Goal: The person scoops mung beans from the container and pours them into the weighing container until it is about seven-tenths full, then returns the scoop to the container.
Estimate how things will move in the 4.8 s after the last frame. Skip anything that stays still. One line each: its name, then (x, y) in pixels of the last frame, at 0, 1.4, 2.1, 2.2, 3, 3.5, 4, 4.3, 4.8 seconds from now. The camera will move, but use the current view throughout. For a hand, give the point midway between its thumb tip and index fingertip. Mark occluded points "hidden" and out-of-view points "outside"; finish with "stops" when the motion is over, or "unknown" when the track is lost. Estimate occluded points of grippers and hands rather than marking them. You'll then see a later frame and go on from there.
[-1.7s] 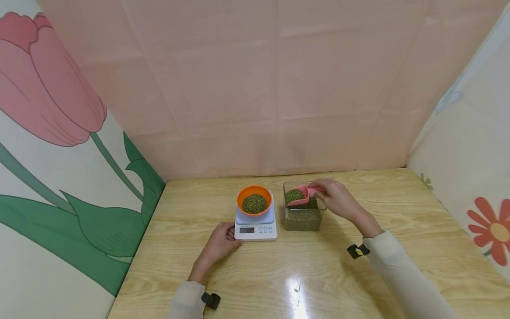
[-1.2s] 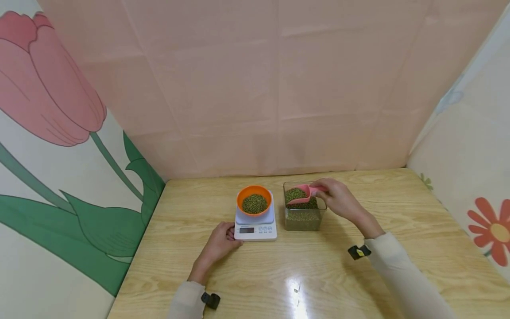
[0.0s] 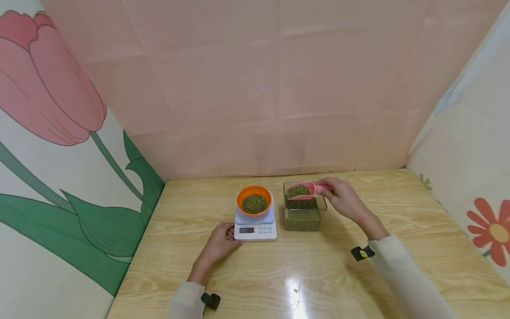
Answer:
pink plastic scoop: (304, 191) (296, 183) (283, 181) (282, 181) (276, 184) (274, 185) (272, 187) stops
right hand: (326, 187) (318, 181) (303, 179) (302, 179) (295, 181) (293, 182) (292, 184) stops

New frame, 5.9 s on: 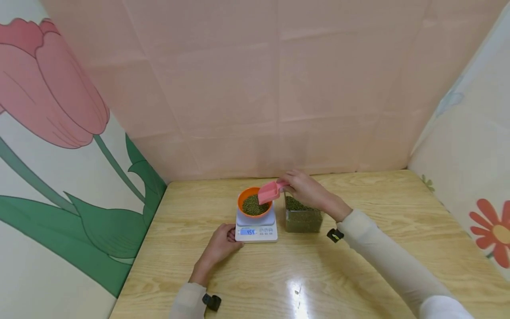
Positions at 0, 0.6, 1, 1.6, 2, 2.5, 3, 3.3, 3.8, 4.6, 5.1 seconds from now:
pink plastic scoop: (271, 191) (271, 191) (271, 192) (276, 190) (282, 188) (292, 187) (304, 186) (309, 188) (312, 190) (310, 195) (308, 197)
right hand: (288, 187) (288, 188) (288, 189) (295, 188) (301, 185) (312, 183) (324, 183) (329, 184) (332, 187) (326, 191) (323, 194)

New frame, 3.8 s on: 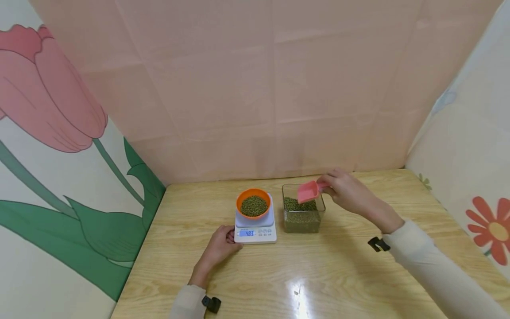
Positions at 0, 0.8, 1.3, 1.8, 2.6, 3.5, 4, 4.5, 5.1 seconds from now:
pink plastic scoop: (309, 191) (307, 196) (306, 198) (303, 199) (299, 200) stops
right hand: (329, 187) (323, 191) (321, 194) (319, 196) (315, 197) stops

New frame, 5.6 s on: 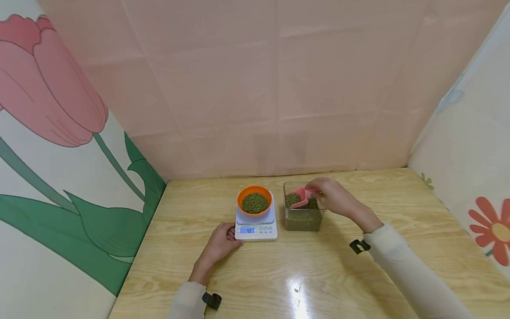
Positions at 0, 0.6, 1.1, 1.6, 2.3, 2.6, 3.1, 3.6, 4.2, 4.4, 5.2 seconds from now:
pink plastic scoop: (300, 197) (302, 194) (303, 193) (305, 191) (306, 187) (304, 186) (296, 185) (286, 184) (276, 185) (274, 186) (270, 187)
right hand: (317, 192) (321, 189) (324, 187) (326, 187) (328, 184) (326, 183) (318, 182) (306, 181) (297, 183) (294, 184) (288, 183)

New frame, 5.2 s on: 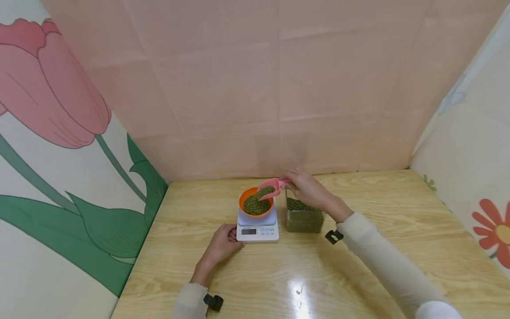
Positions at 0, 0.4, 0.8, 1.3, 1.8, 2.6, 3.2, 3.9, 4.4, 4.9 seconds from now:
pink plastic scoop: (272, 188) (271, 188) (271, 188) (270, 188) (270, 189) (271, 189) (274, 189) (284, 186) (297, 184) (306, 186)
right hand: (290, 184) (289, 184) (289, 184) (288, 185) (286, 185) (288, 185) (291, 185) (303, 182) (316, 181) (325, 182)

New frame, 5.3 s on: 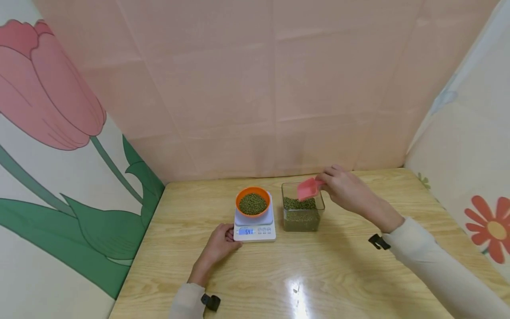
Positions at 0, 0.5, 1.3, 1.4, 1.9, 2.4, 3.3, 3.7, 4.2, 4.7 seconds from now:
pink plastic scoop: (309, 188) (312, 192) (311, 197) (311, 198) (307, 200) (305, 201) (301, 201) stops
right hand: (328, 184) (328, 187) (326, 195) (326, 196) (323, 198) (321, 199) (317, 199) stops

